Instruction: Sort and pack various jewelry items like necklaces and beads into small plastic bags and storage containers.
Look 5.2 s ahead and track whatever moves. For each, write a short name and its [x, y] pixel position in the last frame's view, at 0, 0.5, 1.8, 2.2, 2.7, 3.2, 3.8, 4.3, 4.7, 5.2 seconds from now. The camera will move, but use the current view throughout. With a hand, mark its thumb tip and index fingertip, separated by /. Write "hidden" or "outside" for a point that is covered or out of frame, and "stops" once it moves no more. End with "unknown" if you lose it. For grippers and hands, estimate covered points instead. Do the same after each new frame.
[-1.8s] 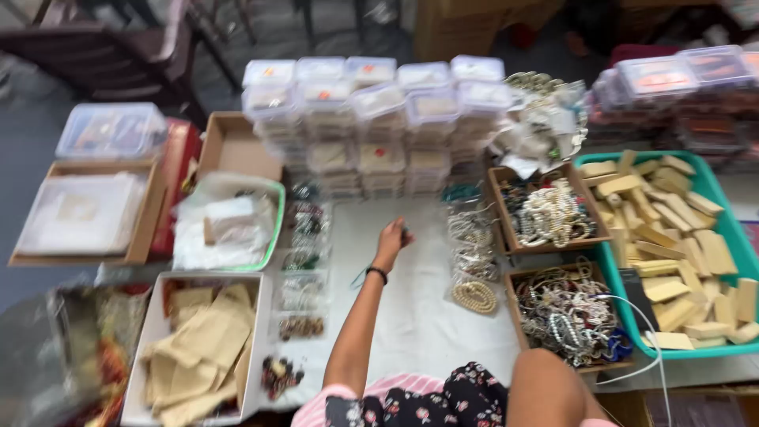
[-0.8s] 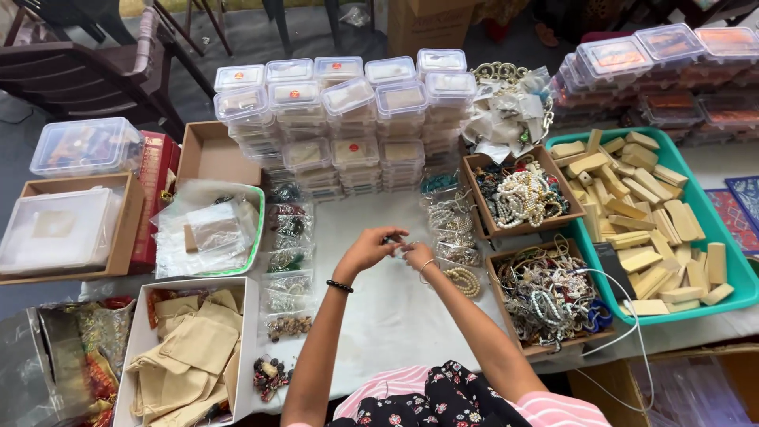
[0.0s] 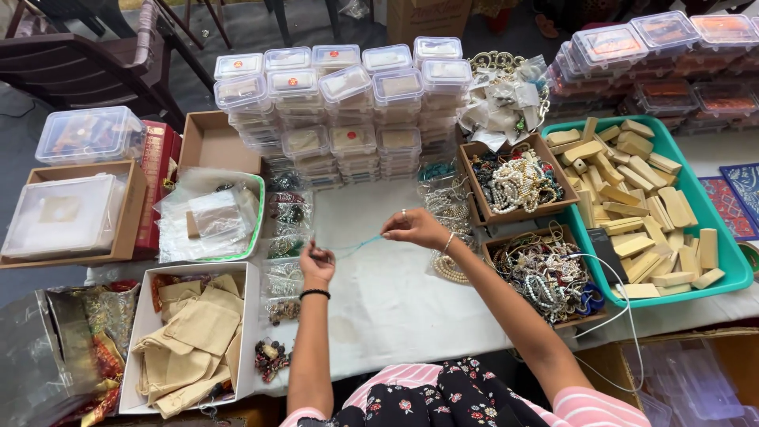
teal bead necklace: [353, 247] [361, 266] [385, 283] [377, 281] [368, 278] [385, 284] [375, 280] hidden hidden hidden
beige cloth pouch: hidden hidden hidden hidden hidden hidden hidden [343, 269] [371, 265] [382, 263]
left hand: [310, 242]/[312, 239] [359, 257]/[364, 260] [374, 265]/[386, 266] [376, 254]/[386, 272] [347, 271]/[362, 267] [294, 259]/[303, 259] [196, 306]/[190, 309] [339, 279]/[334, 281] [363, 261]/[360, 263] [377, 262]/[374, 260]
right hand: [386, 238]/[382, 234] [355, 254]/[351, 254] [386, 262]/[382, 259] [385, 271]/[382, 272] [370, 267]/[363, 266] [385, 268]/[379, 270] [373, 262]/[367, 269] [340, 275]/[341, 279] [383, 265]/[388, 259] [392, 253]/[383, 242]

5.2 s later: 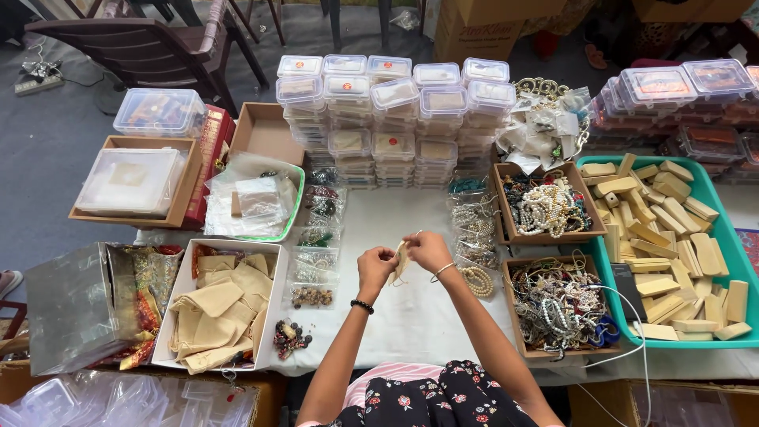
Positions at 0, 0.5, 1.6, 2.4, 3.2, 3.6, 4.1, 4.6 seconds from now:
beige cloth pouch: [401, 259] [404, 258] [404, 287] [407, 287] [401, 285] stops
left hand: [397, 257]/[394, 255] [393, 266]/[387, 252] [397, 317]/[397, 302] [395, 298]/[397, 290] [386, 275]/[375, 274] [321, 370]/[334, 366] outside outside
right hand: [413, 250]/[404, 239] [412, 252]/[409, 244] [418, 305]/[416, 294] [420, 297]/[420, 292] [410, 285]/[409, 277] [412, 287]/[412, 276] [414, 278]/[413, 269] [411, 279]/[410, 271]

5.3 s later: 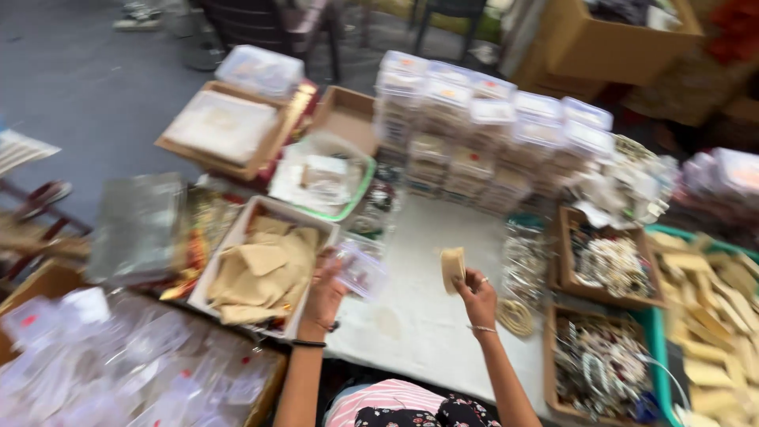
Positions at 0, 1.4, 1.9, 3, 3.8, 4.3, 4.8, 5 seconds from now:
beige cloth pouch: [452, 268] [440, 304] [430, 305] hidden hidden hidden hidden hidden
clear plastic container: [359, 270] [434, 330] [433, 329] [441, 307] [512, 189] [519, 173] stops
left hand: [336, 269]/[331, 247] [416, 335]/[427, 316] [415, 332]/[428, 306] [431, 315]/[426, 291] [416, 270]/[413, 260] [453, 182]/[458, 167] [480, 119]/[492, 98] [471, 115]/[489, 101]
right hand: [456, 280]/[459, 271] [450, 313]/[450, 308] [440, 316]/[435, 309] [459, 305]/[450, 297] [505, 202]/[503, 207] [512, 180]/[505, 185] [507, 182]/[499, 197] [517, 186]/[508, 196]

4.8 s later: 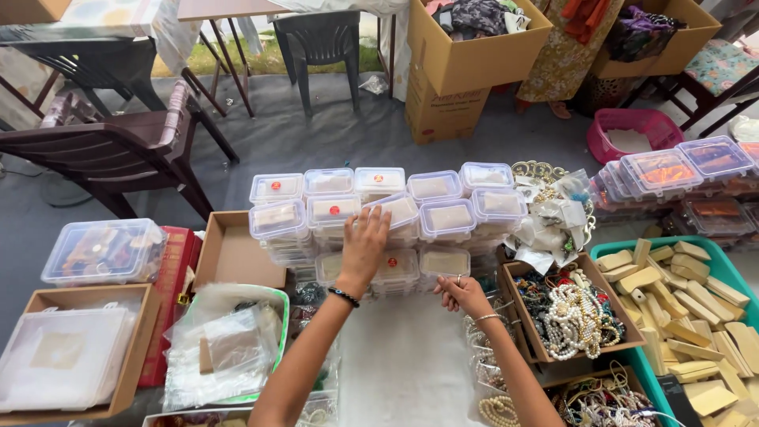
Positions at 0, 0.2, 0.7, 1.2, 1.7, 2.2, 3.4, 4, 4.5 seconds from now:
small plastic bag of pearl beads: hidden hidden [484, 332] [493, 359] [456, 416] outside outside outside outside
left hand: [382, 235]/[386, 209] [371, 231]/[385, 209] [423, 382]/[426, 364] outside outside/[439, 409] outside/[437, 425] [383, 426]/[384, 420] outside outside
right hand: [442, 278]/[439, 294] [453, 279]/[447, 291] [485, 350]/[473, 327] [501, 365]/[496, 358] [470, 404]/[469, 400] [476, 426]/[462, 396] [428, 419]/[425, 404] outside/[428, 425] [436, 421]/[420, 425]

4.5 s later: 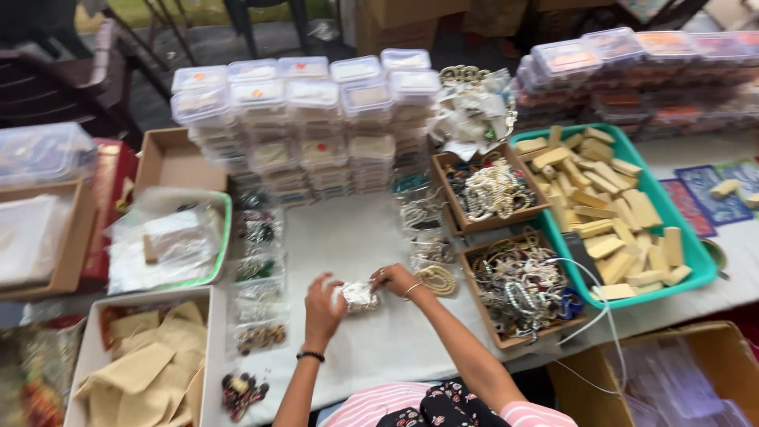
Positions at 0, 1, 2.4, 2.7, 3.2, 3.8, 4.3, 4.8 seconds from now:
small plastic bag of pearl beads: [356, 297] [401, 227] [436, 250] stops
long white pearl necklace: [492, 190] [492, 190] [492, 190] [492, 190] [496, 184] [444, 216] [388, 187] [390, 164]
tangled pearl and gold strands: hidden hidden hidden hidden hidden [445, 248] [386, 231] [371, 229]
left hand: [343, 298]/[347, 289] [394, 240]/[395, 230] [421, 247]/[419, 245] [393, 288]/[395, 286] [380, 342]/[385, 342] [365, 335]/[374, 333] [337, 343]/[350, 340] [331, 346]/[343, 342]
right hand: [384, 287]/[370, 289] [421, 227]/[413, 213] [452, 274]/[449, 266] [460, 227]/[463, 219] [501, 180]/[508, 166] [449, 211]/[449, 185] [390, 174]/[392, 154] [386, 141]/[383, 123]

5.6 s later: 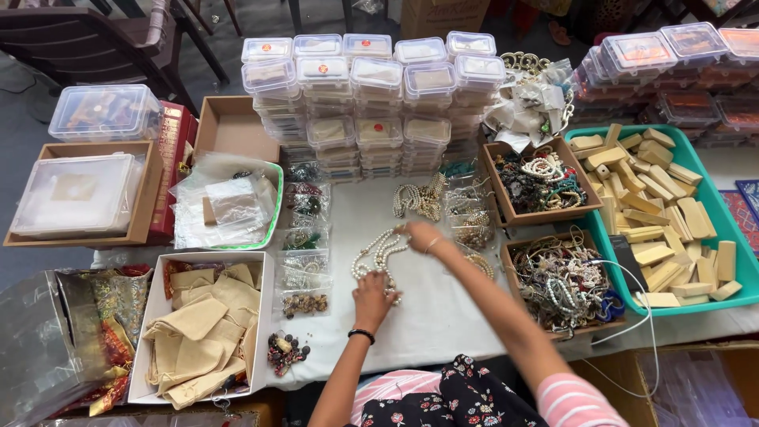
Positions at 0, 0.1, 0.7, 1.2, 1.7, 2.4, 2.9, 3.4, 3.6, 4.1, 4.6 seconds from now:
long white pearl necklace: [378, 257] [377, 265] [396, 287] [398, 243] [391, 236] [404, 276] [408, 294] [387, 295] [390, 297] [384, 286] [403, 252]
left hand: [396, 295]/[382, 275] [395, 305]/[385, 285] [366, 304]/[379, 284] [342, 222]/[348, 208] [326, 253]/[335, 242] [386, 276]/[392, 265] [413, 359]/[418, 354] [379, 342]/[384, 336] [377, 282]/[367, 261] [344, 274]/[340, 271] [339, 257]/[346, 253]
right hand: [408, 244]/[394, 234] [405, 260]/[391, 244] [411, 305]/[408, 287] [450, 229]/[449, 224] [459, 251]/[457, 243] [405, 309]/[393, 281] [422, 294]/[431, 266] [410, 319]/[399, 311] [413, 281]/[421, 253] [429, 273]/[430, 266] [468, 249]/[463, 242]

